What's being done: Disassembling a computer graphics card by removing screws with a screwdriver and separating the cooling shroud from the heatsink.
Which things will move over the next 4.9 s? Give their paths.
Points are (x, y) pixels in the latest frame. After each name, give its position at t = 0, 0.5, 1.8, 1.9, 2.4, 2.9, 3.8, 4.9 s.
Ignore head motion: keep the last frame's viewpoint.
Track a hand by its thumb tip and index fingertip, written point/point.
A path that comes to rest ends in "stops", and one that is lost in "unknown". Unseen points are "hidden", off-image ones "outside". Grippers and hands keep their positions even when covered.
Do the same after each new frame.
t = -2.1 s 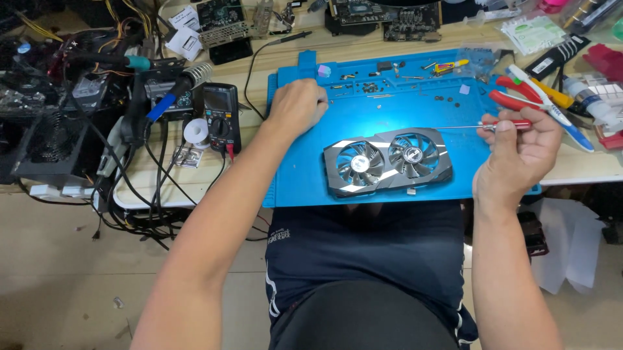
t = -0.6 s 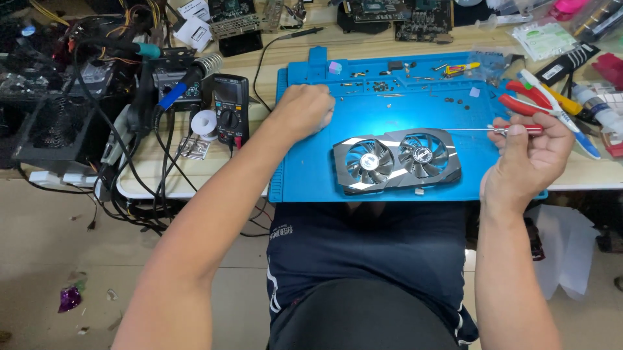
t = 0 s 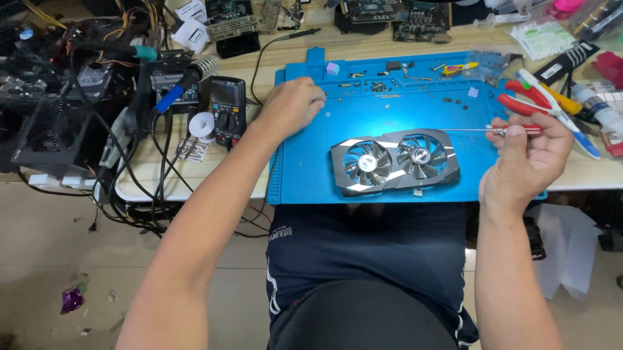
red-handled screwdriver: (493, 129) (480, 127) (483, 130) stops
left hand: (321, 100)/(324, 104) (327, 116)/(329, 118) (317, 82)/(313, 92) (317, 79)/(318, 88) (319, 82)/(320, 86) (337, 89)/(341, 95) (375, 107)/(380, 111) (370, 216)/(368, 132)

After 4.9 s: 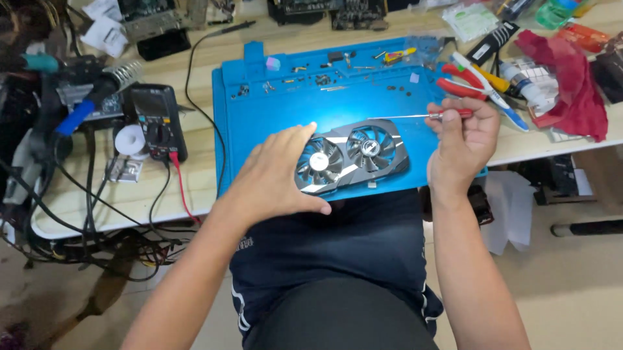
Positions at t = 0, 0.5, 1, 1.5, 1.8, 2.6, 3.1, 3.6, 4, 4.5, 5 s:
red-handled screwdriver: (424, 116) (458, 127) (386, 169) (391, 160) (387, 153) (370, 144) (351, 106) (350, 102) (358, 99) (343, 91) (350, 92)
dual-fan graphics card cooling shroud: (347, 156) (341, 149) (336, 143) stops
left hand: (326, 213)/(314, 126) (318, 191)/(300, 122) (315, 183)/(304, 129) (316, 182)/(300, 142) (318, 180)/(301, 141) (314, 182)/(299, 140) (315, 186)/(295, 132) (316, 183)/(297, 125) (313, 182)/(302, 145) (315, 179)/(302, 128) (316, 180)/(301, 124)
right hand: (451, 106)/(467, 101) (494, 134)/(516, 128) (401, 187)/(422, 190) (403, 175)/(419, 171) (396, 167)/(406, 161) (366, 144)/(379, 130) (352, 83)/(357, 82) (360, 82)/(362, 74) (354, 75)/(372, 68) (355, 80)/(333, 57) (360, 69)/(343, 52)

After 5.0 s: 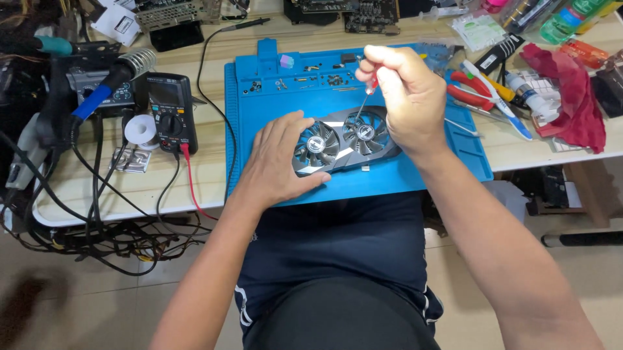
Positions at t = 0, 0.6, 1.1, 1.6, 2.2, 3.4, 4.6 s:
red-handled screwdriver: (369, 91) (368, 91) (366, 90) (365, 91) (364, 92) (358, 86) (411, 114)
left hand: (326, 179)/(314, 121) (328, 180)/(310, 116) (327, 182)/(310, 116) (328, 183)/(311, 118) (328, 183)/(312, 121) (335, 133)/(332, 108) (323, 183)/(307, 108)
right hand: (380, 69)/(366, 52) (377, 74)/(368, 46) (367, 75)/(365, 49) (371, 76)/(369, 48) (369, 77)/(369, 48) (370, 68)/(374, 48) (429, 103)/(438, 90)

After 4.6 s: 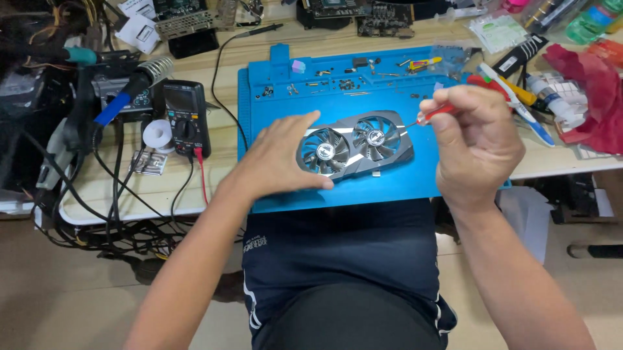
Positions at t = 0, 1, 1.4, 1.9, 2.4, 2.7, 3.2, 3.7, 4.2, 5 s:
red-handled screwdriver: (419, 122) (397, 159) (395, 158) (399, 159) (398, 159) (389, 162) (384, 131) (373, 139) (369, 132) (376, 132)
left hand: (331, 188)/(317, 113) (333, 191)/(326, 127) (333, 189)/(326, 126) (333, 188)/(326, 126) stops
right hand: (438, 110)/(447, 97) (401, 173)/(407, 167) (398, 172)/(402, 165) (401, 170)/(407, 163) (404, 169)/(410, 163) (387, 168)/(392, 158) (380, 130)/(385, 111) (399, 109)/(390, 124) (377, 119)/(364, 109) (387, 113)/(378, 96)

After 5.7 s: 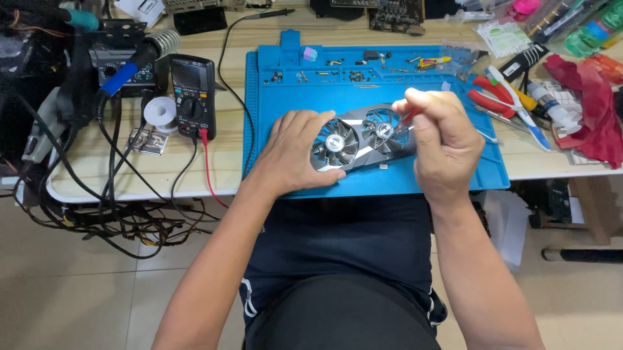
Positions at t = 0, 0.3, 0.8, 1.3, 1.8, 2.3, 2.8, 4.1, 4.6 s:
red-handled screwdriver: (402, 124) (404, 124) (405, 124) (404, 124) (405, 124) (407, 124) (407, 122) (425, 118) (438, 129)
left hand: (339, 178)/(332, 117) (338, 177)/(332, 117) (338, 178)/(332, 117) (338, 177)/(332, 116) (339, 176)/(332, 116) (338, 178)/(332, 117) (338, 177)/(332, 117) (339, 177)/(333, 116) (377, 155)/(380, 147)
right hand: (414, 111)/(406, 96) (406, 120)/(410, 99) (411, 115)/(416, 91) (419, 111)/(415, 90) (407, 111)/(417, 86) (408, 112)/(419, 88) (416, 110)/(421, 87) (439, 104)/(455, 83) (466, 119)/(486, 107)

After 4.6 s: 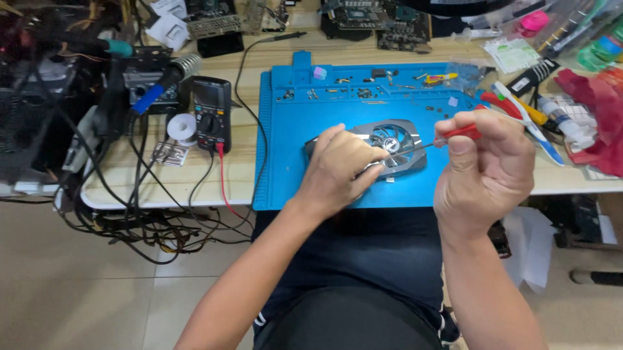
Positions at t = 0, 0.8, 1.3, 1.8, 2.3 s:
red-handled screwdriver: (434, 143) (472, 131) (449, 149) stops
dual-fan graphics card cooling shroud: (366, 151) (366, 151) (368, 150) (375, 122) (284, 98)
left hand: (381, 167)/(384, 160) (288, 91)/(290, 87) (363, 193)/(364, 121) (361, 164)/(355, 104) (255, 103)/(303, 100)
right hand: (459, 134)/(478, 123) (498, 134)/(516, 128) (464, 138)/(462, 128) stops

